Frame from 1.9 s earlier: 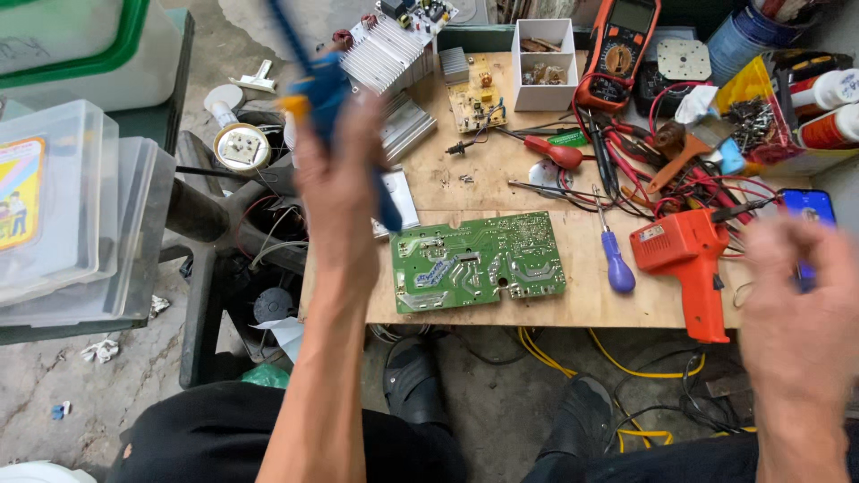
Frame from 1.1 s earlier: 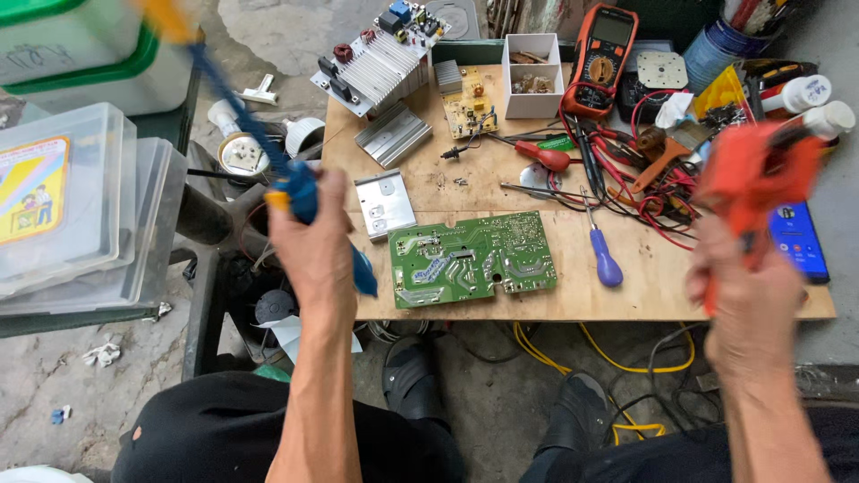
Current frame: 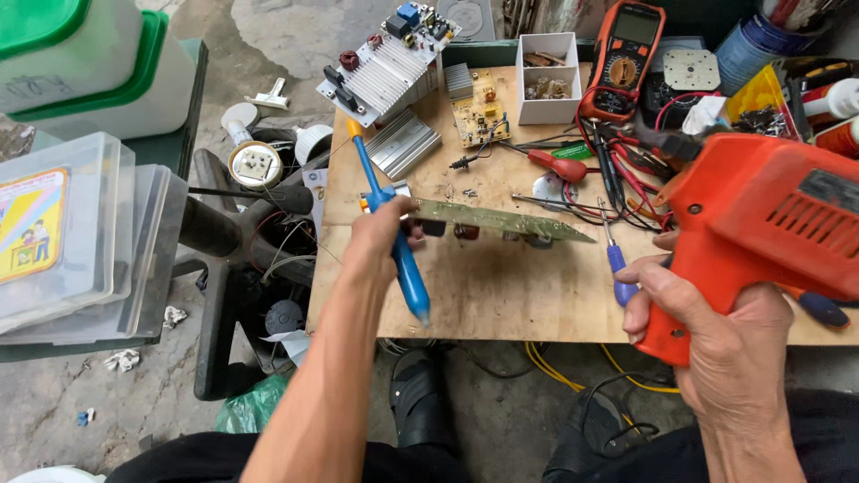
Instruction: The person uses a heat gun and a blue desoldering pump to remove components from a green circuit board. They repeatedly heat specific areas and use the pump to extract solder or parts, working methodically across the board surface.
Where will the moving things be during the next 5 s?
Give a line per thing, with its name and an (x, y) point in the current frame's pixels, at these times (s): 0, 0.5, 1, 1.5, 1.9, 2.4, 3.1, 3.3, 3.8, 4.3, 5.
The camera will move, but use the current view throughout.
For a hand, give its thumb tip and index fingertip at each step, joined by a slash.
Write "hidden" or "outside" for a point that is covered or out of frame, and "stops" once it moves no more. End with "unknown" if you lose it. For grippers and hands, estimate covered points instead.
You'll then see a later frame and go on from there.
blue desoldering pump with yellow cap: (384, 212) (395, 283) (293, 205) (313, 213) (328, 224) (330, 218) (337, 220) (338, 221) (336, 212) (322, 218) (328, 233)
orange soldering heat gun: (765, 221) (729, 244) (593, 289) (566, 290) (559, 286) stops
green circuit board: (497, 221) (497, 266) (492, 272) stops
left hand: (415, 203)/(416, 210) (420, 286)/(414, 291) (319, 191)/(336, 226) (346, 197)/(336, 188) (350, 195)/(354, 203) (353, 192)/(352, 200) (364, 192)/(359, 199) (363, 193)/(357, 199) (355, 195)/(359, 196) (317, 199)/(339, 194) (326, 205)/(337, 205)
right hand: (647, 265)/(658, 249) (631, 277)/(657, 228) (541, 317)/(534, 326) (527, 314)/(524, 326) (520, 309)/(514, 327) (517, 307)/(518, 324) (516, 306)/(510, 326) (516, 307)/(509, 323) (513, 306)/(505, 325) (510, 307)/(505, 326) (514, 305)/(512, 326)

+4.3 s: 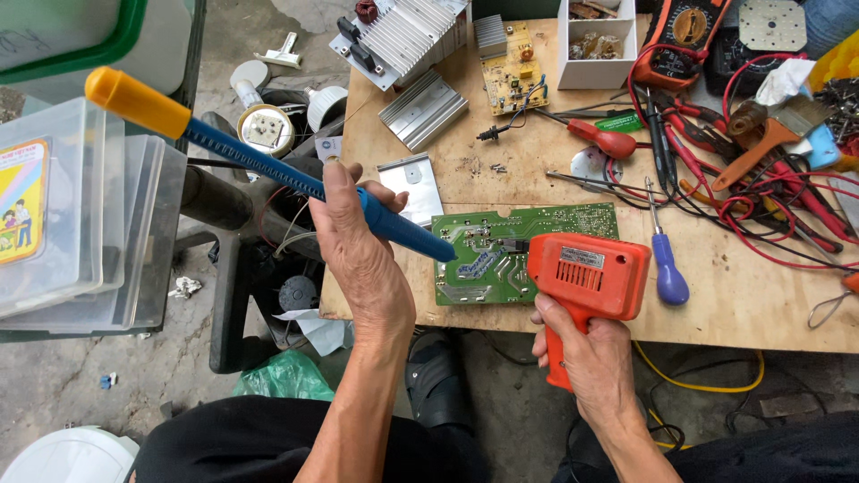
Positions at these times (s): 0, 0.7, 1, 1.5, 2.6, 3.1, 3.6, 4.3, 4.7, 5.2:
blue desoldering pump with yellow cap: (336, 199) (342, 215) (352, 215) (352, 215) (344, 212) (344, 214) (382, 246) (429, 263) stops
orange soldering heat gun: (587, 276) (594, 276) (599, 279) (596, 280) (586, 279) (595, 279) (619, 282) (690, 289) (737, 300) (770, 315)
left hand: (330, 177)/(355, 169) (340, 184)/(353, 182) (347, 184)/(360, 188) (344, 184)/(356, 188) (335, 181)/(353, 187) (332, 185)/(350, 187) (419, 232)/(408, 241) (444, 264)/(437, 244) (445, 262)/(436, 243) (454, 253)/(431, 251)
right hand: (543, 299)/(535, 318) (547, 297)/(544, 319) (553, 299)/(540, 319) (551, 301)/(541, 312) (544, 300)/(531, 318) (552, 298)/(539, 316) (567, 298)/(560, 311) (632, 286)/(643, 279) (658, 285)/(680, 277) (688, 300)/(715, 281)

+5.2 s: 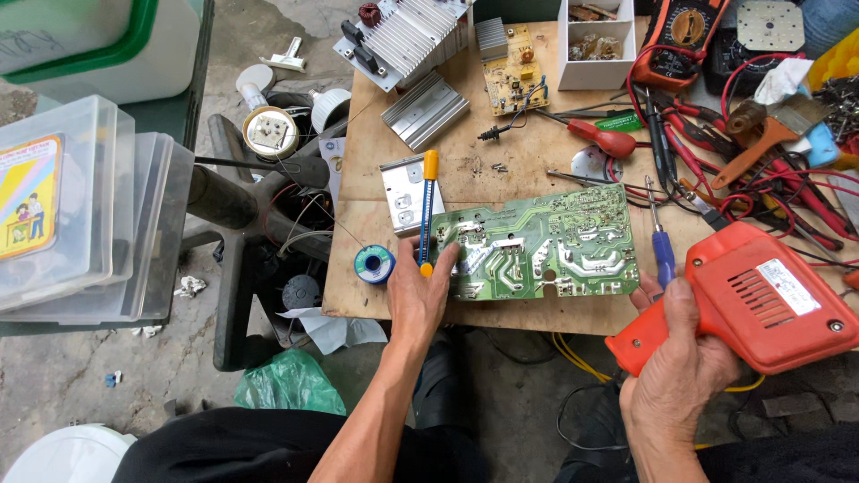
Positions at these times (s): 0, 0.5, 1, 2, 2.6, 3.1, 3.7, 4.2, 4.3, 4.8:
blue desoldering pump with yellow cap: (424, 252) (427, 247) (426, 248) (429, 249) (392, 240) (386, 187) (418, 198) (393, 202) stops
orange soldering heat gun: (762, 301) (767, 303) (763, 301) (718, 284) (658, 282) (571, 277) stops
left hand: (453, 245)/(432, 245) (467, 235)/(426, 248) (466, 237)/(424, 249) (464, 246)/(431, 250) (418, 220)/(420, 236) (422, 171)/(383, 148) (451, 192)/(420, 169) (406, 179)/(403, 178) (404, 176)/(404, 175) (413, 179)/(411, 175)
right hand: (682, 287)/(709, 270) (687, 290)/(707, 271) (685, 290)/(710, 270) (653, 280)/(649, 284) (595, 290)/(596, 287) (528, 297)/(528, 316) (527, 297)/(528, 314) (529, 296)/(527, 319) (531, 295)/(529, 314) (531, 294)/(529, 311)

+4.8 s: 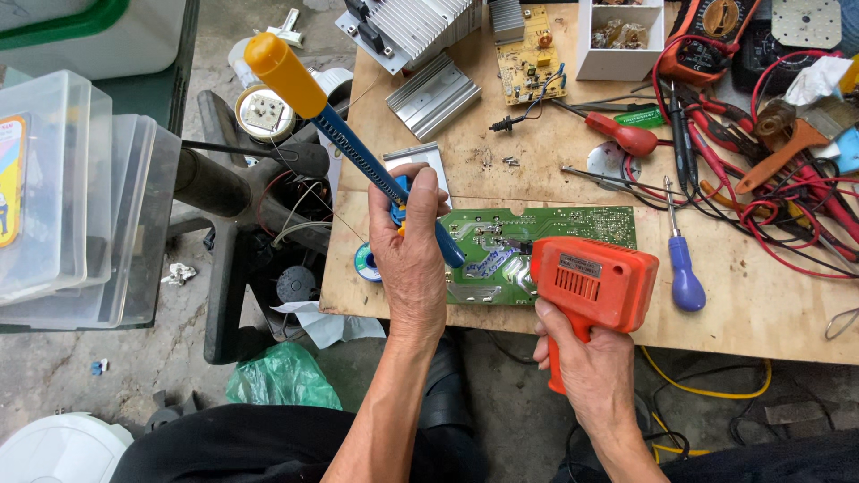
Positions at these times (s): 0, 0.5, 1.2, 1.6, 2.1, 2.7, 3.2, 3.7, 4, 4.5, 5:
blue desoldering pump with yellow cap: (403, 200) (404, 200) (404, 201) (402, 201) (395, 195) (386, 185) (391, 183) (406, 165) (404, 167) (141, 92) (214, 16)
orange soldering heat gun: (591, 283) (592, 282) (591, 279) (590, 279) (590, 279) (591, 277) (591, 277) (588, 277) (590, 278) (689, 212) outside
left hand: (427, 178)/(424, 173) (425, 178)/(425, 175) (420, 178)/(422, 175) (416, 178)/(419, 174) (409, 172)/(412, 167) (408, 155)/(405, 162) (415, 153)/(412, 160) (422, 132)/(419, 139) (417, 134)/(416, 142) outside/(151, 3) outside
right hand: (544, 302)/(541, 319) (543, 302)/(540, 327) (544, 299)/(540, 322) (542, 298)/(539, 322) (543, 298)/(538, 316) (544, 295)/(540, 312) (543, 296)/(538, 316) (542, 297)/(539, 312) (544, 298)/(540, 322) (620, 230)/(619, 230) (795, 60)/(786, 68)

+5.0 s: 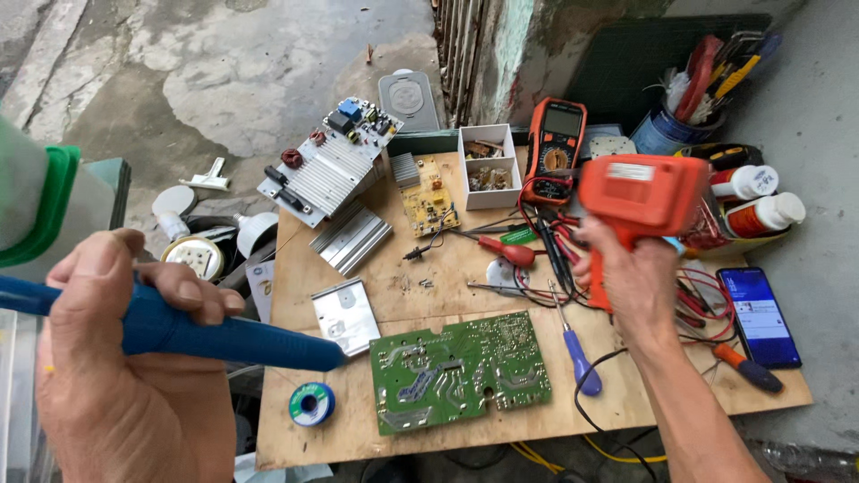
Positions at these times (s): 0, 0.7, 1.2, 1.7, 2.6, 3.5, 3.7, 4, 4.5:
blue desoldering pump with yellow cap: (134, 319) (158, 328) (134, 326) (101, 410) (176, 423) (188, 419) (191, 415) (214, 420) (324, 342)
orange soldering heat gun: (640, 196) (549, 168) (566, 242) (512, 378) (493, 387) (497, 384) stops
left hand: (114, 252)/(134, 248) (129, 262)/(162, 258) (107, 266)/(158, 254) (75, 358)/(110, 346) (161, 372)/(191, 355) (174, 373)/(206, 346) (176, 368)/(209, 343) (204, 372)/(219, 357) (331, 309)/(330, 317)
right hand: (582, 225)/(582, 225) (520, 200)/(524, 221) (525, 268)/(523, 243) (479, 407)/(480, 432) (463, 420)/(466, 431) (467, 416)/(468, 429) (465, 415)/(467, 430) (465, 415)/(469, 442) (469, 415)/(467, 428)

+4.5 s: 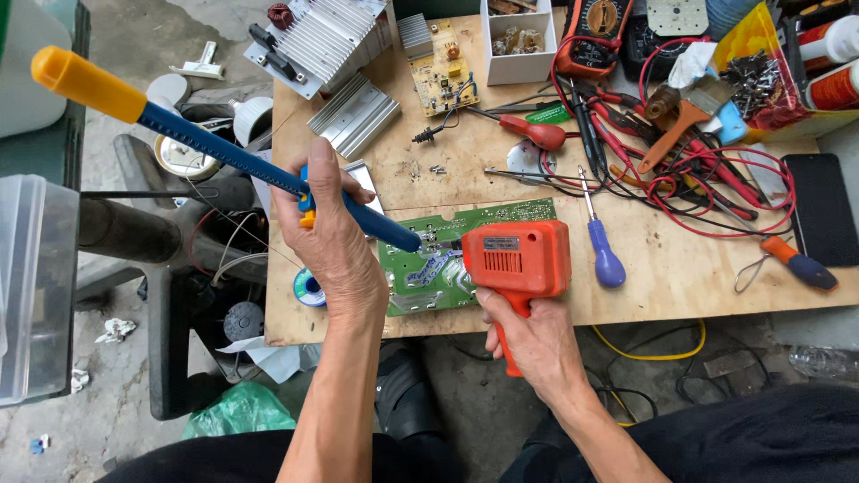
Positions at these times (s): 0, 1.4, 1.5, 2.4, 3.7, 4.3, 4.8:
blue desoldering pump with yellow cap: (315, 192) (312, 197) (312, 197) (414, 227) (231, 186) (267, 191) (265, 193)
orange soldering heat gun: (515, 259) (518, 261) (519, 262) (660, 244) (526, 256) (519, 261) (514, 261)
left hand: (320, 148)/(323, 166) (311, 156)/(315, 171) (312, 157)/(317, 177) (433, 246)/(399, 167) (254, 132)/(249, 131) (281, 140)/(285, 167) (280, 143)/(278, 162)
right hand: (482, 293)/(480, 307) (485, 293)/(484, 314) (485, 293)/(485, 318) (580, 263)/(576, 267) (489, 289)/(487, 311) (484, 294)/(485, 319) (481, 292)/(482, 319)

